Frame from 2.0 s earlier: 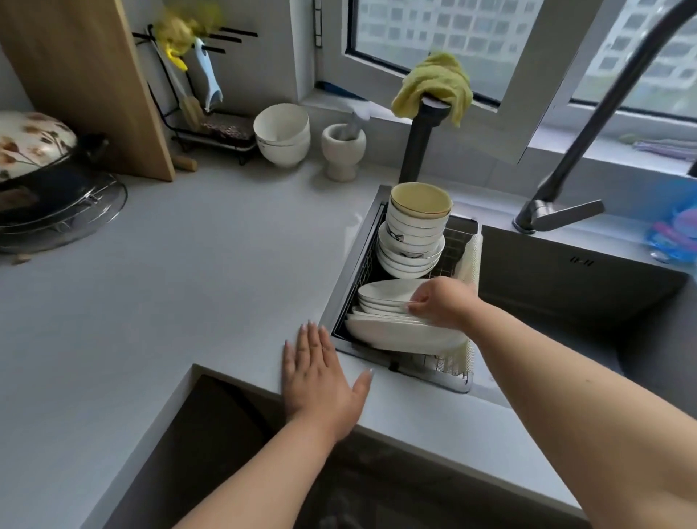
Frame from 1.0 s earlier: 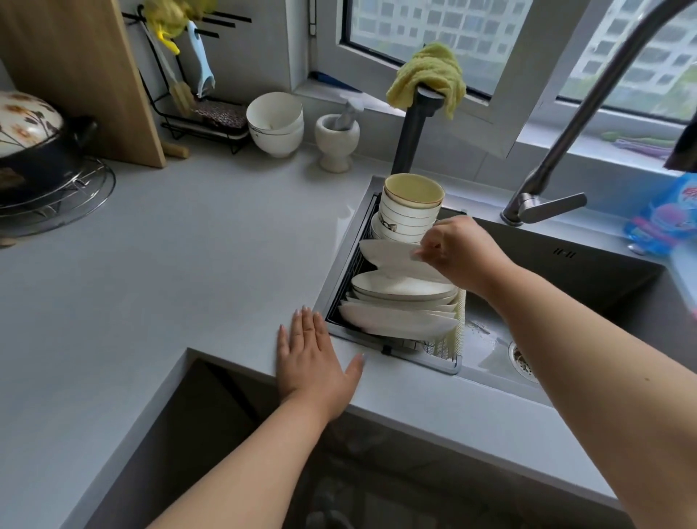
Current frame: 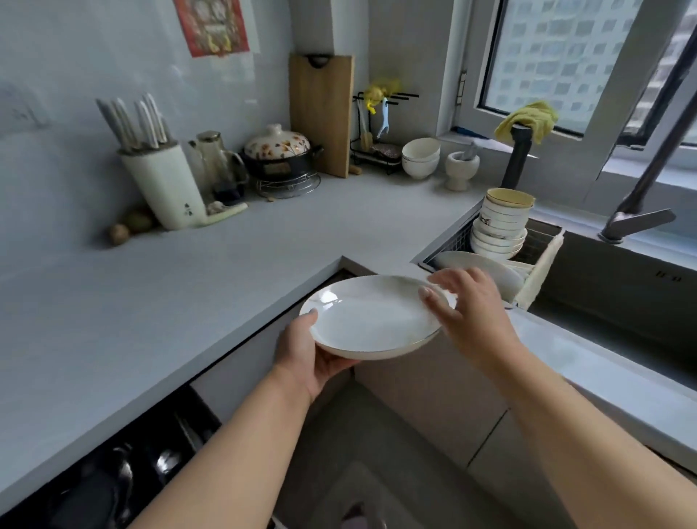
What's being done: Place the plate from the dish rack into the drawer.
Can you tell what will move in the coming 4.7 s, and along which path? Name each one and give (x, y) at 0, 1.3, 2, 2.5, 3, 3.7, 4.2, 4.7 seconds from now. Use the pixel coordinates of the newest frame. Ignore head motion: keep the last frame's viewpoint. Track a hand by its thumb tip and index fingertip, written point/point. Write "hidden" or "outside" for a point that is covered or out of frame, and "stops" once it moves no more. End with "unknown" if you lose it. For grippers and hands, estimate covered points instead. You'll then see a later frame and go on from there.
white plate with thin gold rim: (376, 316) outside outside outside outside outside outside hidden
left hand: (319, 311)/(337, 310) outside outside outside outside outside outside (362, 428)/(354, 397)
right hand: (419, 287)/(426, 278) outside outside outside outside outside (111, 521)/(137, 500) (407, 398)/(411, 409)

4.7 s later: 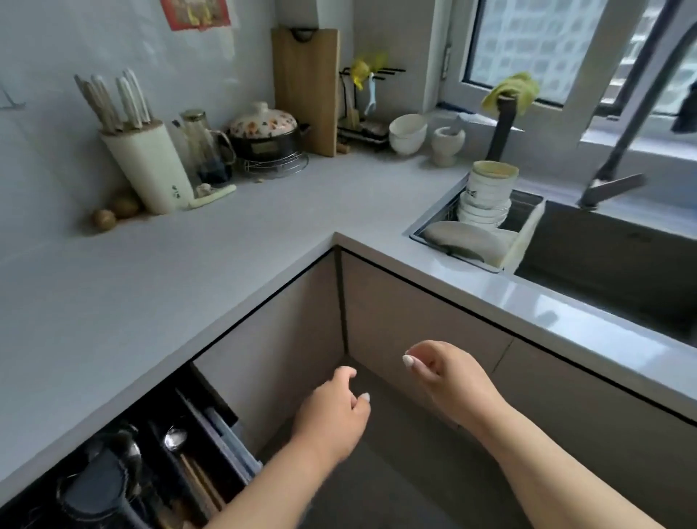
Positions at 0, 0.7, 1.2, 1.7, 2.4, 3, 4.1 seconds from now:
white plate with thin gold rim: hidden (488, 210) (469, 214) (463, 215) (467, 207) (459, 198) (250, 372)
left hand: (364, 385)/(354, 360) (444, 262)/(416, 238) (456, 246)/(417, 221) (457, 243)/(418, 221) (456, 245)/(417, 221) (416, 192)/(433, 207) (171, 405)/(203, 403)
right hand: (405, 353)/(408, 364) (513, 265)/(508, 275) (479, 226)/(484, 227) (471, 232)/(477, 235) (477, 204)/(486, 210) (472, 200)/(480, 207) (305, 338)/(293, 337)

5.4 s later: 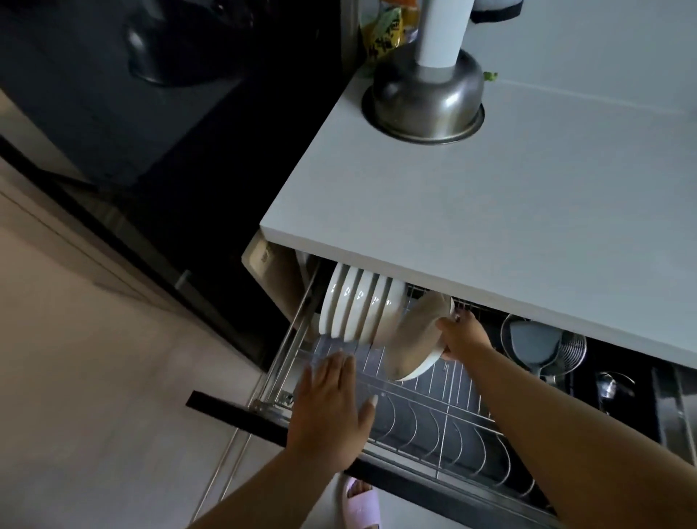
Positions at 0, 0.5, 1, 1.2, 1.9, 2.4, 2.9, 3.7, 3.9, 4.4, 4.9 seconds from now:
white plate with thin gold rim: (417, 337) (405, 332) (403, 329) (403, 327) (407, 316) stops
left hand: (376, 393)/(349, 345) (373, 396)/(347, 350) (372, 397)/(347, 356) (372, 394)/(347, 352) (381, 393)/(364, 366) (643, 462)/(619, 424) outside outside outside outside outside
right hand: (441, 323)/(451, 310) (412, 301)/(418, 309) (402, 288)/(406, 287) (404, 296)/(411, 297) (454, 380)/(462, 353) outside outside unknown

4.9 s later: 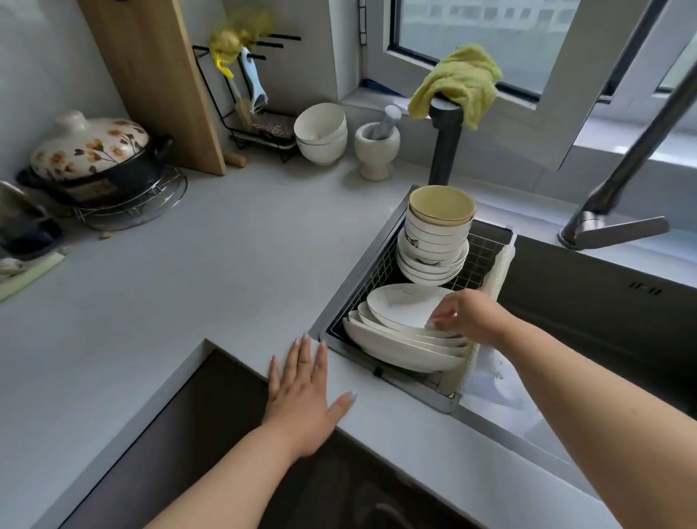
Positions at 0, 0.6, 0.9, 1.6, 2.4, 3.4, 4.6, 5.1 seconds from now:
white plate with thin gold rim: (412, 308) (410, 312) (410, 305) (428, 277) (87, 513) hidden outside outside
left hand: (353, 390)/(322, 337) (354, 390)/(322, 338) (355, 390)/(322, 338) (343, 380)/(315, 335) outside unknown
right hand: (427, 327)/(430, 323) (428, 323)/(433, 325) (432, 296)/(435, 299) (449, 229)/(457, 261) (32, 498)/(47, 487) unknown

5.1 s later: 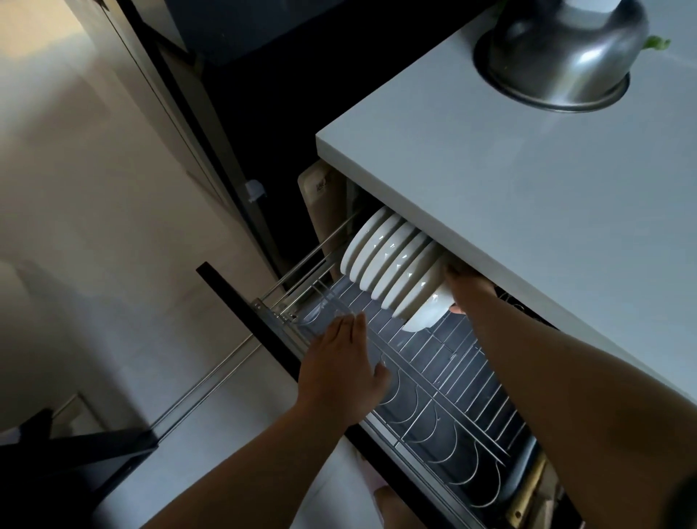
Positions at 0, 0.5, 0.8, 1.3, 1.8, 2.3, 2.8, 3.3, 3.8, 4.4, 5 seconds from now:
left hand: (385, 354)/(359, 300) (386, 357)/(367, 307) (415, 378)/(403, 331) outside outside unknown

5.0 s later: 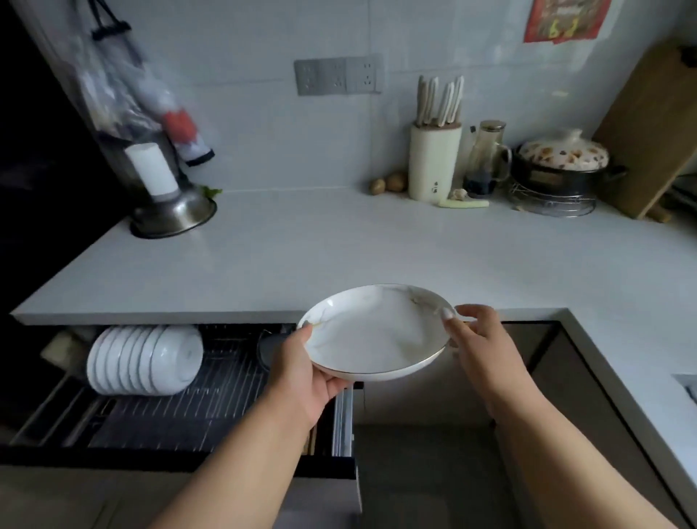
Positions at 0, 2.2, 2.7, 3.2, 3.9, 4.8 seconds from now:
white plate with thin gold rim: (377, 332) (186, 365) (185, 364) (190, 355) (190, 355) hidden
left hand: (314, 323)/(335, 325) (119, 400)/(97, 383) (119, 406)/(98, 383) (119, 402)/(107, 386) (181, 405)/(180, 383) (528, 392)/(522, 364)
right hand: (442, 309)/(447, 314) (184, 341)/(194, 335) (171, 338)/(188, 336) (152, 364)/(172, 354) (232, 362)/(243, 345) (664, 383)/(664, 377)

